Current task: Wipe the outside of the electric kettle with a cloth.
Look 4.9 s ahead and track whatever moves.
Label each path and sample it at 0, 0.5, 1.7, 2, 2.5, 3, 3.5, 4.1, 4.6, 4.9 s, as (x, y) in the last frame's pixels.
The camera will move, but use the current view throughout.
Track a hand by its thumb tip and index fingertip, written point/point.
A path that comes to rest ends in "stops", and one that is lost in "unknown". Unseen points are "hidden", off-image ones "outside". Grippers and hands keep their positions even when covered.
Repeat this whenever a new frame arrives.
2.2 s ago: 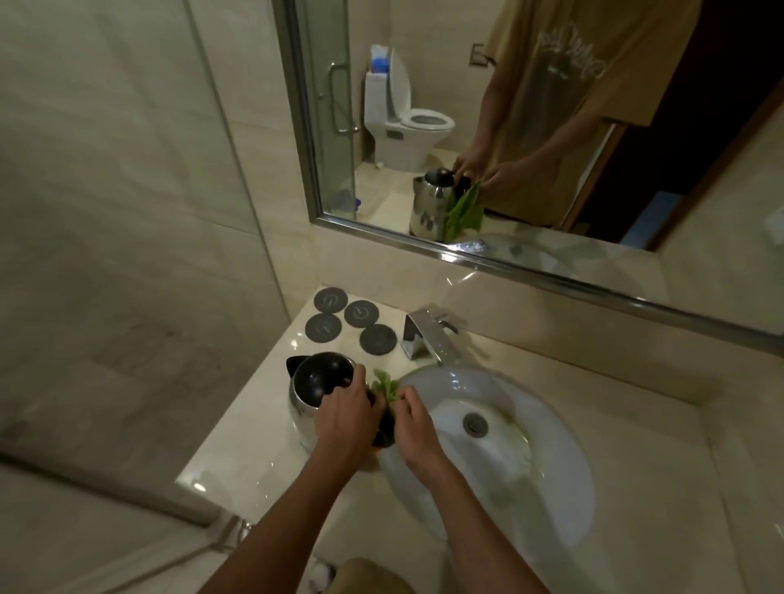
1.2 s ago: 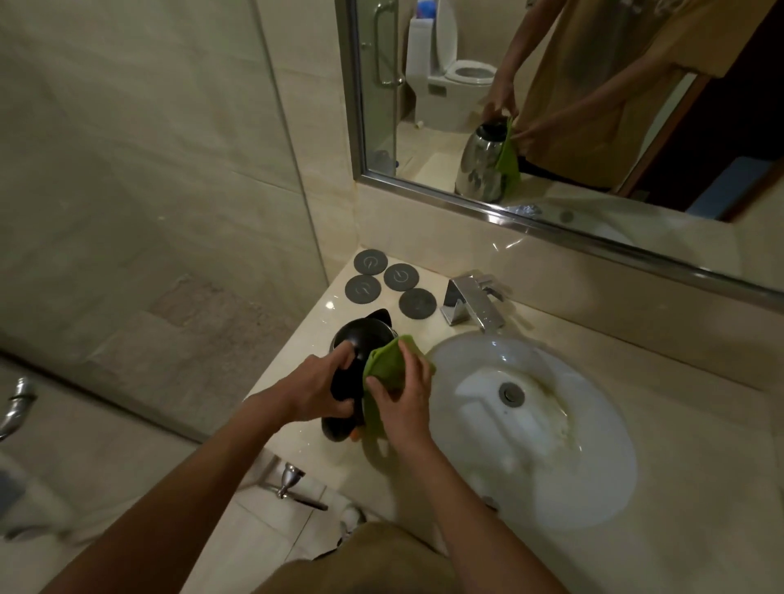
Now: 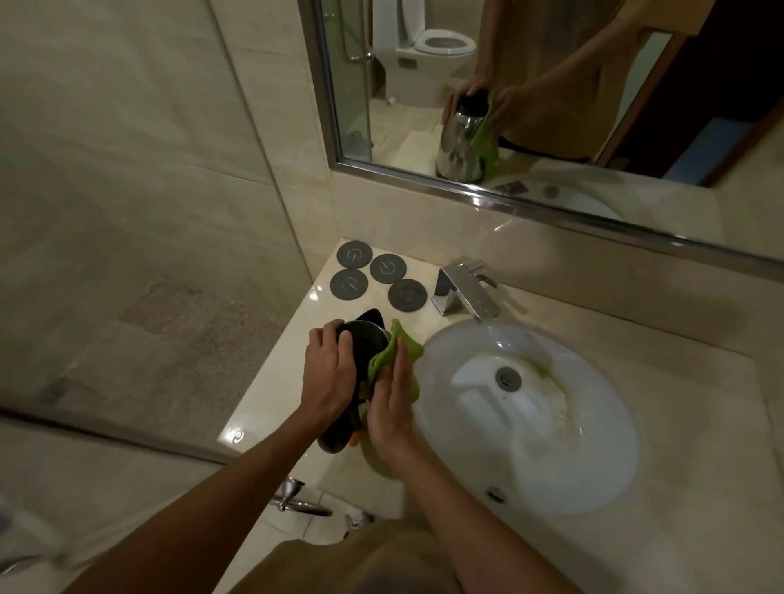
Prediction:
steel electric kettle with black handle: (363, 371) (363, 370) (367, 370) (366, 368) (366, 366) (375, 377) (382, 381) stops
green cloth: (398, 353) (397, 367) (405, 403) (403, 367) (396, 407) (418, 362) (419, 346) (417, 345) (406, 402) (398, 406)
left hand: (346, 330)/(350, 323) (343, 333)/(346, 323) (345, 332)/(346, 323) (344, 332)/(345, 323) (363, 337)/(346, 321) (380, 349)/(367, 324) (386, 352)/(380, 326) stops
right hand: (381, 362)/(398, 333) (359, 391)/(393, 352) (372, 417)/(396, 395) (370, 417)/(402, 371) (377, 397)/(378, 400) (411, 364)/(399, 359) (418, 344)/(397, 343) (416, 349)/(404, 337) (398, 394)/(389, 394) (408, 385)/(390, 392)

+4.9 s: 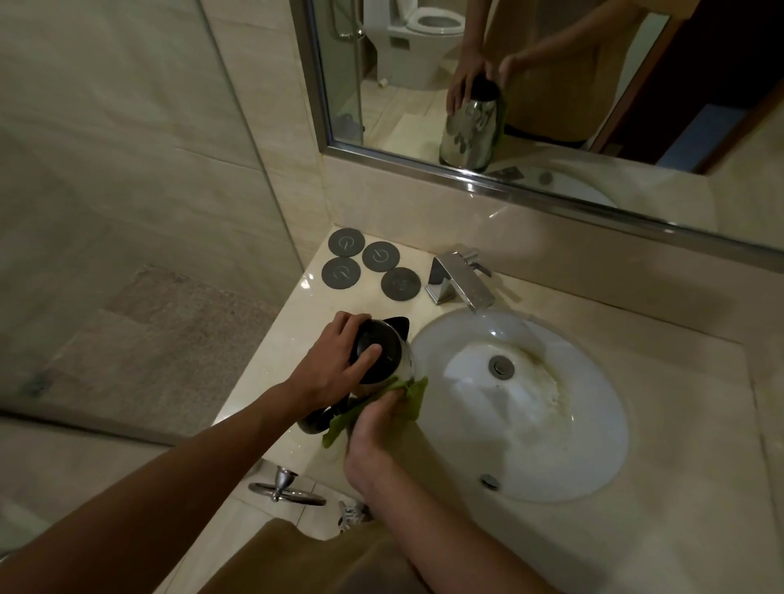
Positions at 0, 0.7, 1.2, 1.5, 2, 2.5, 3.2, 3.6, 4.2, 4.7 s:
steel electric kettle with black handle: (377, 367) (377, 372) (374, 375) (379, 377) (378, 389) (372, 399) stops
green cloth: (392, 397) (416, 343) (407, 341) (411, 406) (411, 362) (395, 352) (439, 380) (384, 349) (398, 356) (409, 380)
left hand: (381, 344)/(373, 316) (393, 377)/(381, 315) (377, 362)/(384, 317) (376, 337)/(365, 333) (372, 342)/(375, 331) (367, 347)/(367, 343) (367, 349)/(356, 351) stops
right hand: (403, 376)/(384, 383) (414, 339)/(407, 329) (425, 344)/(402, 340) (422, 360)/(395, 368) (422, 360)/(400, 351) (399, 366)/(387, 344) (435, 388)/(454, 351) (395, 349)/(382, 343) (408, 373)/(394, 369) (406, 380)/(394, 374)

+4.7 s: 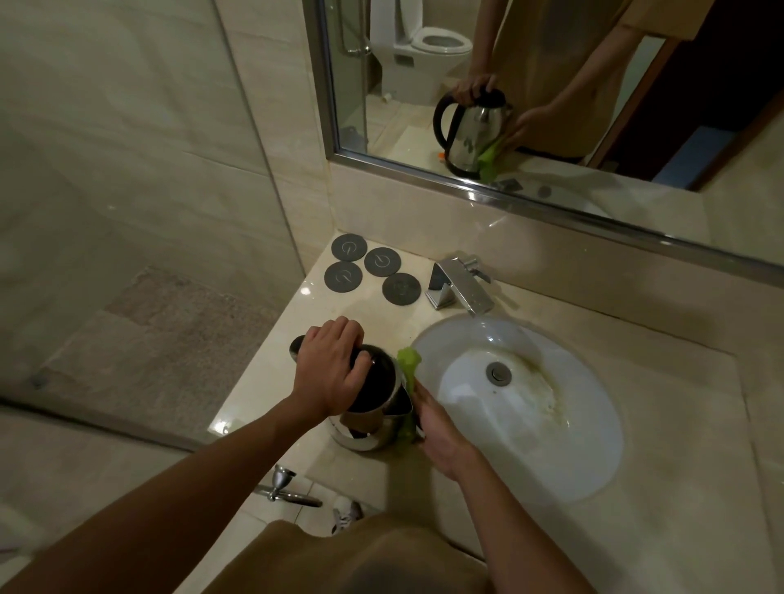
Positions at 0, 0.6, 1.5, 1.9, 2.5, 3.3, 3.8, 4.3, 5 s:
green cloth: (408, 380) (405, 365) (394, 367) (404, 379) (395, 364) (391, 351) (390, 358) (391, 351) (397, 359)
left hand: (367, 348)/(356, 348) (368, 349)/(358, 348) (361, 338)/(347, 321) (377, 341)/(374, 325) (369, 336)/(379, 320) (367, 335)/(374, 315) (371, 337)/(373, 326) stops
right hand: (405, 379)/(393, 374) (411, 366)/(403, 368) (409, 356)/(388, 364) (409, 366)/(400, 379) (405, 346)/(401, 363) (397, 331)/(379, 344) (401, 341)/(391, 358) (397, 323)/(380, 344) (407, 337)/(382, 350)

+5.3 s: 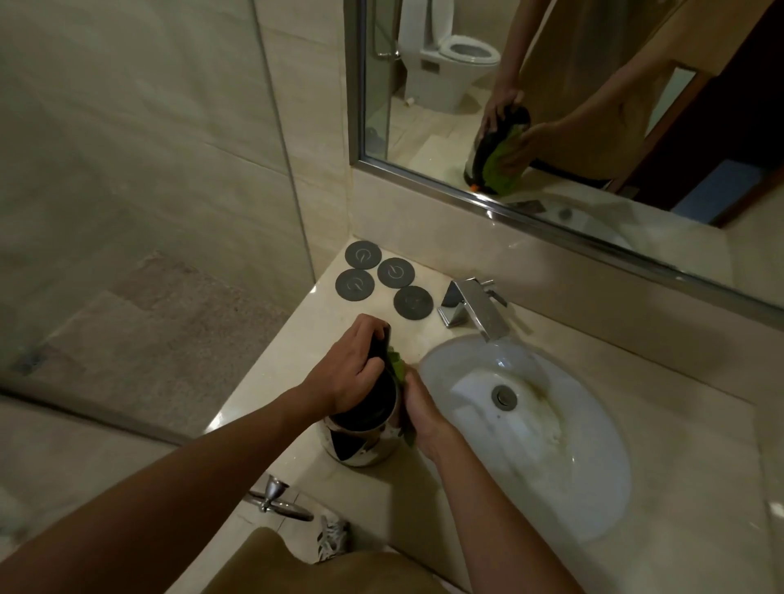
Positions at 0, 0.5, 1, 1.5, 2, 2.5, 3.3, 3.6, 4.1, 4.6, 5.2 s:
green cloth: (398, 376) (396, 380) (409, 383) (407, 392) (424, 380) (398, 370) (400, 379) (406, 398) (407, 414) (401, 392) (400, 378)
right hand: (396, 362)/(374, 382) (400, 364)/(375, 371) (416, 395)/(414, 376) (413, 386)/(397, 381) (441, 384)/(428, 379) (404, 365)/(390, 360) (409, 374)/(384, 372) (409, 398)/(402, 378) (408, 400)/(396, 396) (409, 379)/(396, 367) (415, 381)/(398, 365)

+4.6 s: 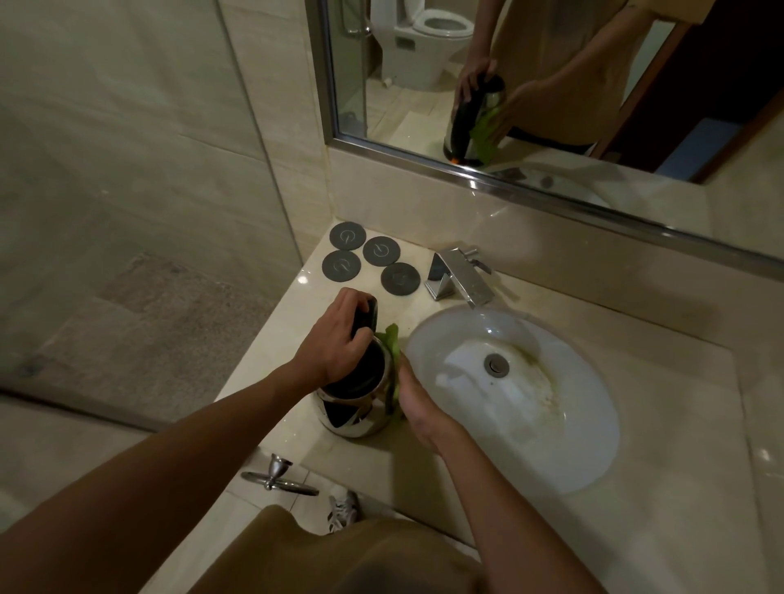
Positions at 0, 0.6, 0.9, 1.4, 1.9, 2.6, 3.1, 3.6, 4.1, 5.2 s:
steel electric kettle with black handle: (354, 381) (354, 382) (354, 383) (357, 381) (355, 382) (351, 388) (350, 380) (344, 367) (344, 369) (350, 362)
green cloth: (391, 361) (389, 348) (393, 400) (397, 365) (389, 347) (337, 338) (351, 332) (371, 336) (366, 344) (409, 355)
left hand: (369, 327)/(366, 313) (370, 328)/(368, 310) (370, 327)/(367, 310) (373, 327)/(371, 307) (359, 320)/(351, 311) (365, 412)/(328, 360) (347, 404)/(334, 348) (313, 382)/(309, 320) (353, 390)/(350, 297) (358, 386)/(358, 312)
right hand: (397, 347)/(385, 338) (402, 348)/(387, 336) (405, 368)/(362, 384) (408, 352)/(391, 362) (392, 352)/(388, 328) (337, 363)/(313, 345) (353, 361)/(329, 336) (388, 308)/(389, 324) (371, 343)/(370, 311) (417, 347)/(404, 339)

